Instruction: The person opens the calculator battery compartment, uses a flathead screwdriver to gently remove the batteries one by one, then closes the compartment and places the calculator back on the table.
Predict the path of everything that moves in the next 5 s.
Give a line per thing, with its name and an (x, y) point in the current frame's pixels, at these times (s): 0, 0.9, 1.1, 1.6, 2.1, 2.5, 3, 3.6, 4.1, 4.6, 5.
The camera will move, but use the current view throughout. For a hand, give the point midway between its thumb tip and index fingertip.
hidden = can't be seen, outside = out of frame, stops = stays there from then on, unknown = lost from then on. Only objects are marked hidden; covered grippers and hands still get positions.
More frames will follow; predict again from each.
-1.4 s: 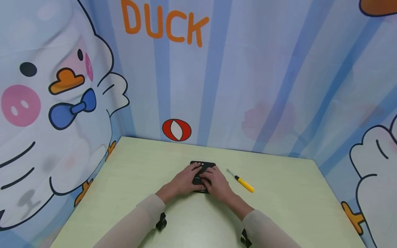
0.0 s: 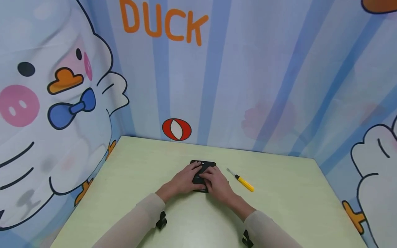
left hand: (203, 172) (200, 168) (197, 166) (195, 165) (194, 164) (194, 165) (193, 165) (194, 167) stops
right hand: (201, 174) (203, 170) (206, 168) (209, 166) (211, 167) (212, 168) (213, 169) stops

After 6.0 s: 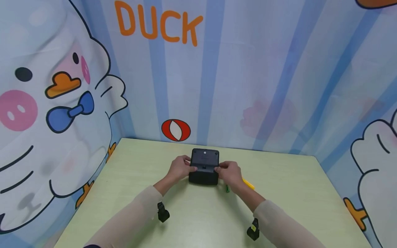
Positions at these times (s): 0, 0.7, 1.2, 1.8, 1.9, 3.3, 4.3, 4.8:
left hand: (194, 161) (194, 160) (193, 158) (192, 154) stops

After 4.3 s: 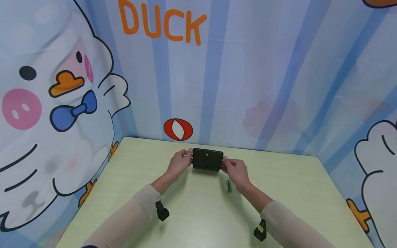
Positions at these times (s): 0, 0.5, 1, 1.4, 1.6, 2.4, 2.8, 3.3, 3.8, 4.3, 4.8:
black calculator: (207, 160) (207, 161) (206, 163) (207, 163) (207, 163) (207, 163) (206, 165) (205, 166) (206, 168) stops
right hand: (220, 157) (220, 157) (220, 158) (221, 158) (220, 159) (220, 163) (219, 164) stops

